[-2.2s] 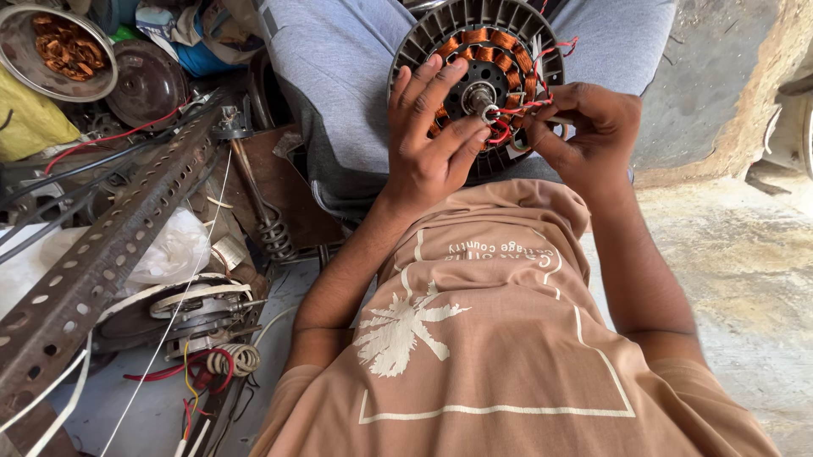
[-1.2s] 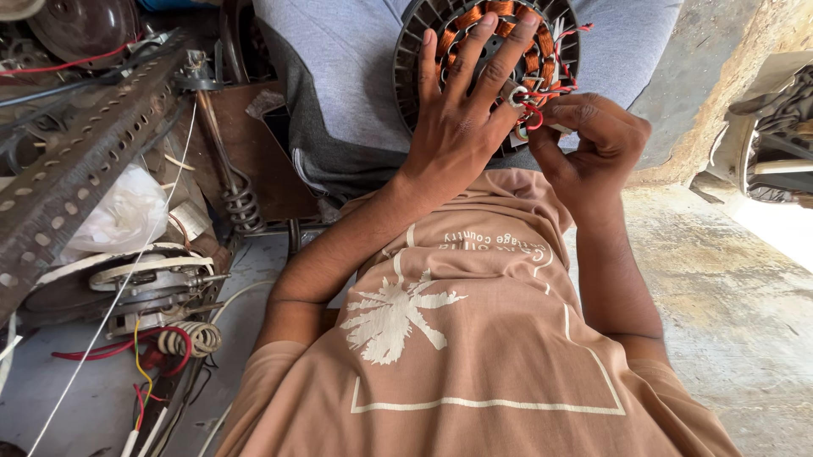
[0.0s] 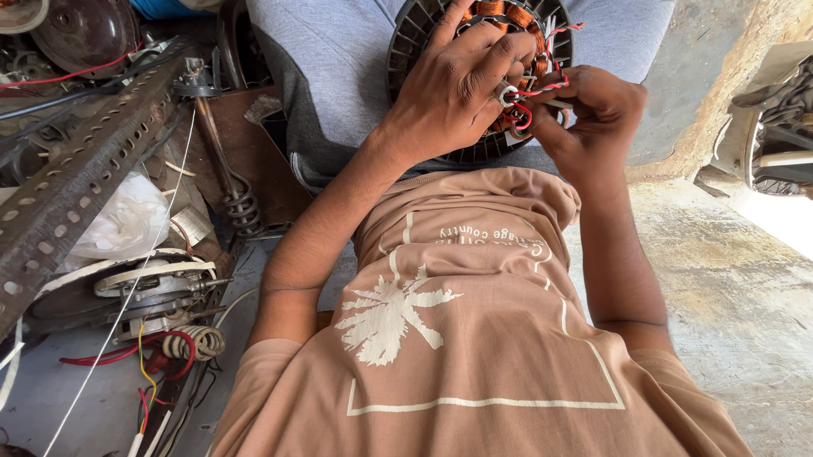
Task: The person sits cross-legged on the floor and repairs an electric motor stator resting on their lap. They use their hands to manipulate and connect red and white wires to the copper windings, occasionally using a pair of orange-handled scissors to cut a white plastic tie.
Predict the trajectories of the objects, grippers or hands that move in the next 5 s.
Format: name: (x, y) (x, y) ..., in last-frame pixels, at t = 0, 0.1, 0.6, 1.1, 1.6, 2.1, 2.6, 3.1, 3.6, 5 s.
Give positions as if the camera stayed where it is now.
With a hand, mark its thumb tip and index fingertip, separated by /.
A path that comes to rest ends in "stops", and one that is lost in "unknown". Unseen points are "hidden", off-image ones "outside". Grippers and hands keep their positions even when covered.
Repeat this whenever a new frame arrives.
motor stator with copper windings: (483, 69) (485, 71) (487, 70) (487, 73) (490, 70) (493, 71) (495, 72) (497, 73) (501, 71) (489, 71)
small white insulating sleeve: (556, 104) (552, 103) (550, 103) (537, 94) (549, 95) (537, 88) (550, 95) (552, 100) (615, 122) hidden
left hand: (498, 79)/(530, 45) (502, 83)/(527, 49) (508, 86)/(528, 51) (506, 93)/(517, 59) (499, 84)/(520, 58) (501, 89)/(523, 60) (502, 91)/(524, 60) (508, 89)/(530, 58) (494, 111)/(482, 98) (510, 106)/(497, 109)
right hand: (538, 103)/(535, 100) (533, 101)/(533, 88) (522, 100)/(530, 90) (529, 96)/(527, 82) (536, 93)/(577, 95) (529, 91)/(540, 86) (534, 94)/(579, 98) (536, 96)/(564, 106) (602, 119)/(611, 116) (540, 115)/(538, 107)

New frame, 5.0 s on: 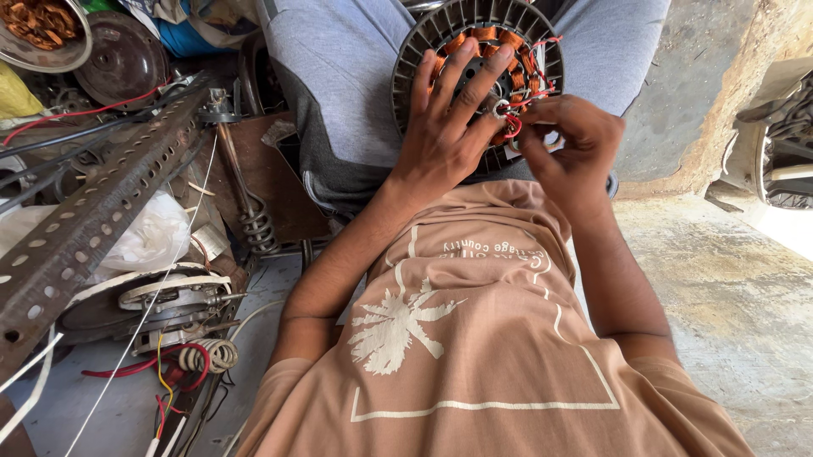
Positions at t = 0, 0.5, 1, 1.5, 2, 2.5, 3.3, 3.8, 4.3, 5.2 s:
left hand: (500, 118)/(488, 122) (493, 111)/(494, 109) (499, 111)/(515, 63) (507, 102)/(527, 64) (506, 107)/(523, 63) (505, 135)/(513, 120) (495, 126)/(501, 122) (503, 111)/(498, 86) (480, 140)/(487, 131) (468, 144)/(465, 137)
right hand: (529, 125)/(526, 118) (519, 121)/(521, 114) (525, 112)/(549, 108) (522, 110)/(543, 110) (521, 118)/(540, 95) (516, 143)/(528, 138) (527, 140)/(531, 140) (522, 150)/(525, 151) (506, 146)/(512, 143) (524, 96)/(526, 70)

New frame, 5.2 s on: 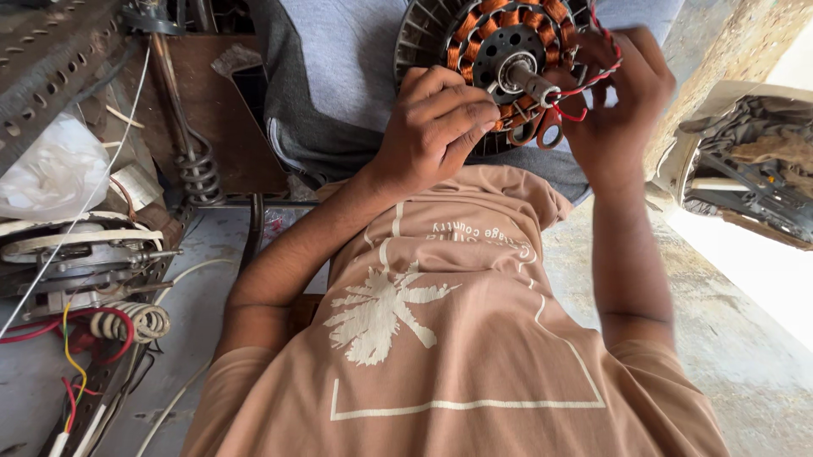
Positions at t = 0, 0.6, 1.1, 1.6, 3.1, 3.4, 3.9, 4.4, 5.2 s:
motor stator with copper windings: (503, 61) (503, 51) (492, 43) (487, 51) (475, 40) (475, 41) (467, 40) (474, 37) (480, 40)
left hand: (495, 125)/(494, 117) (495, 123)/(492, 110) (492, 125)/(501, 112) (488, 133)/(497, 123) (476, 123)/(490, 112) (471, 122)/(487, 115) (468, 117)/(483, 107) (473, 123)/(487, 109) (480, 121)/(491, 110)
right hand: (565, 82)/(577, 53) (519, 120)/(526, 108) (515, 135)/(521, 131) (511, 133)/(511, 135) (502, 130)/(502, 129) (495, 133)/(506, 125) (481, 150)/(482, 154) (489, 138)/(499, 127) (494, 140)/(491, 147)

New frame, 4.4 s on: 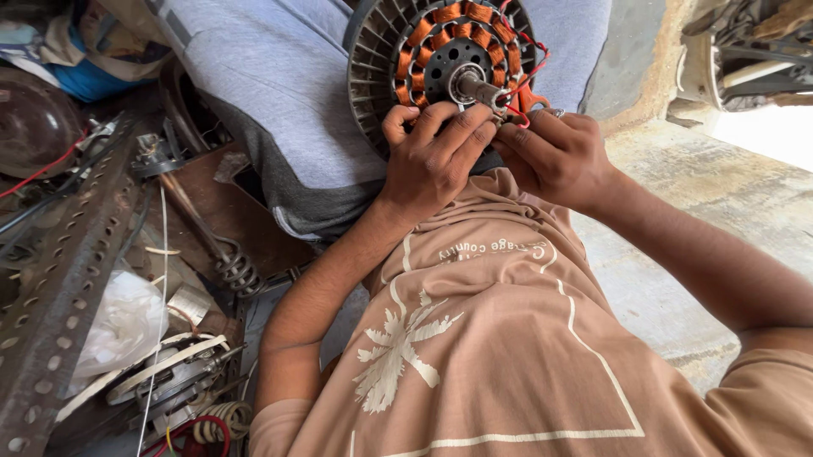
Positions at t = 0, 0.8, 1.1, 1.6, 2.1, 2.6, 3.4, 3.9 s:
left hand: (479, 139)/(488, 121) (485, 134)/(492, 120) (487, 137)/(493, 119) (503, 151)/(492, 121) (481, 132)/(491, 117) stops
right hand: (499, 144)/(505, 131) (504, 142)/(503, 148) (502, 148)/(511, 134) (507, 148)/(510, 135) (508, 144)/(511, 128) (506, 147)/(513, 129) (502, 140)/(499, 141) (511, 132)/(511, 150)

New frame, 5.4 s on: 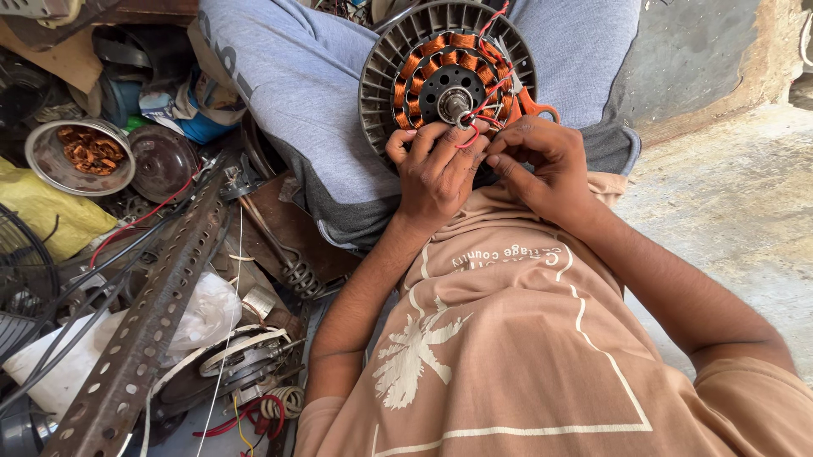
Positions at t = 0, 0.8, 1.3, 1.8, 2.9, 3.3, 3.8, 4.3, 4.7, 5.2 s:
small white insulating sleeve: hidden hidden hidden hidden (476, 152) (468, 147) (457, 141) (454, 145) (459, 147) (461, 148)
left hand: (480, 150)/(482, 133) (467, 151)/(483, 135) (471, 150)/(485, 133) (466, 150)/(489, 128) (463, 150)/(487, 130) (464, 153)/(482, 134) (450, 140)/(451, 130) (454, 133)/(448, 125) (448, 132)/(439, 128) (455, 150)/(466, 147)
right hand: (493, 158)/(496, 153) (492, 164)/(498, 155) (494, 166)/(493, 151) (496, 164)/(496, 150) (483, 160)/(489, 149) (476, 161)/(485, 146) (463, 154)/(475, 135) (458, 160)/(473, 146) (477, 161)/(489, 139) (486, 160)/(489, 142)

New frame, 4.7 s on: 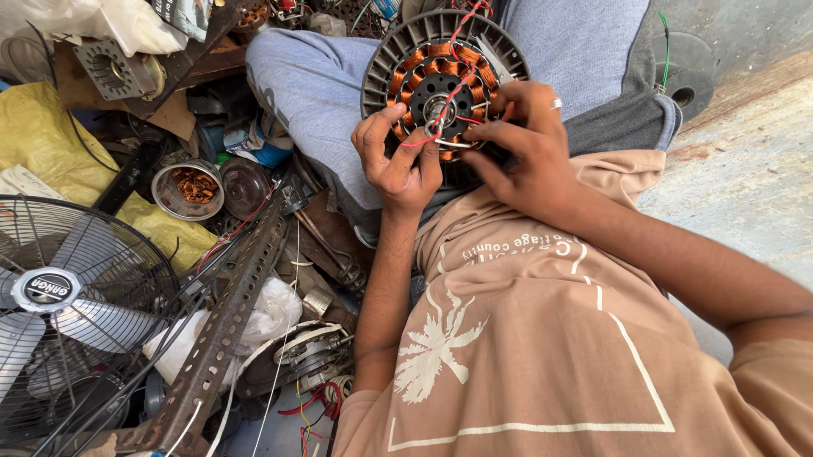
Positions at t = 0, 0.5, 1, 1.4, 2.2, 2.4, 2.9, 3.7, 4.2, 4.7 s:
motor stator with copper windings: (445, 93) (444, 94) (445, 95) (447, 95) (452, 93) (451, 95) (449, 104) (449, 104) (440, 119) (438, 126)
left hand: (437, 133)/(428, 131) (448, 148)/(455, 145) (450, 144)/(453, 142) (453, 143)/(457, 143) (442, 131)/(442, 125) (443, 133)/(440, 126) (414, 152)/(403, 140) (435, 169)/(419, 159) (479, 154)/(475, 146) (481, 159)/(470, 156)
right hand: (467, 157)/(474, 135) (478, 154)/(475, 137) (477, 152)/(477, 140) (478, 149)/(482, 139) (457, 155)/(460, 140) (460, 155)/(463, 139) (529, 127)/(534, 112) (508, 139)/(483, 121) (493, 144)/(487, 133) outside

